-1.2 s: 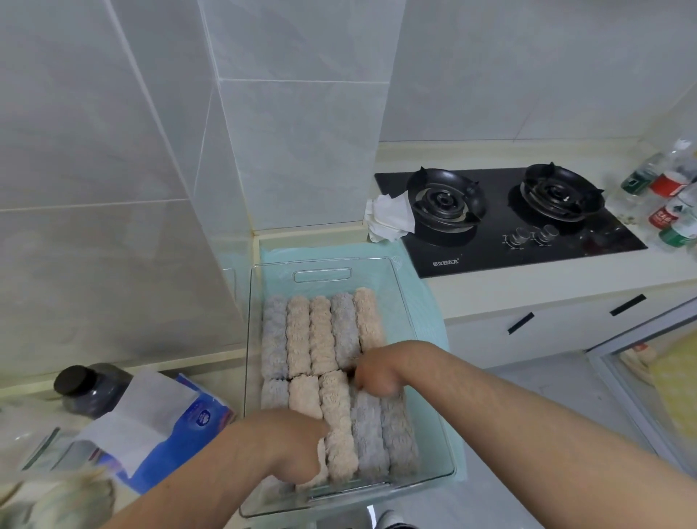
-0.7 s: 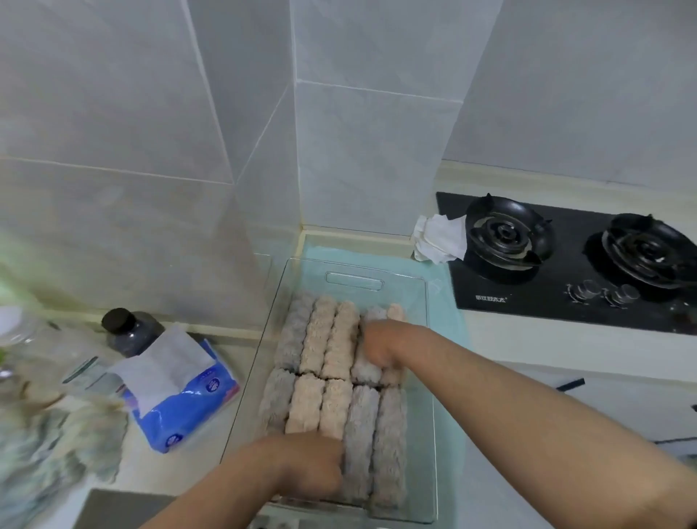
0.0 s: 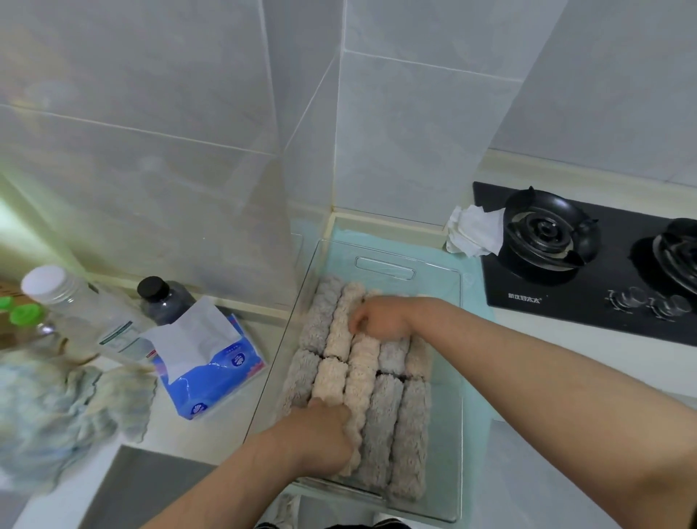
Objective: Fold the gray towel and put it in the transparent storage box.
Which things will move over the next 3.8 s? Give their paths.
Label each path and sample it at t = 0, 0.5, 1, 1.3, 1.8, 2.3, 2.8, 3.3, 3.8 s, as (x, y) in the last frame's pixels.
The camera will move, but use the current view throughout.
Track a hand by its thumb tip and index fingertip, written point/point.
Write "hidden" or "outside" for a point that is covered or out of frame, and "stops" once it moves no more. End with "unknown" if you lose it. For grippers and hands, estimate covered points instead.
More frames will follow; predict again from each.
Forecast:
left hand: (346, 443)/(343, 419) (347, 429)/(335, 407) (371, 457)/(370, 440) (363, 457)/(364, 436) (388, 455)/(399, 429) (400, 480)/(404, 448) (418, 481)/(428, 415) (412, 464)/(401, 456) (382, 467)/(370, 456)
right hand: (372, 323)/(350, 327) (341, 312)/(314, 305) (391, 324)/(382, 330) (400, 325)/(355, 322) (409, 310)/(394, 315) (406, 320)/(391, 321) (412, 310)/(397, 309) (417, 307)/(404, 308) (411, 312)/(392, 308)

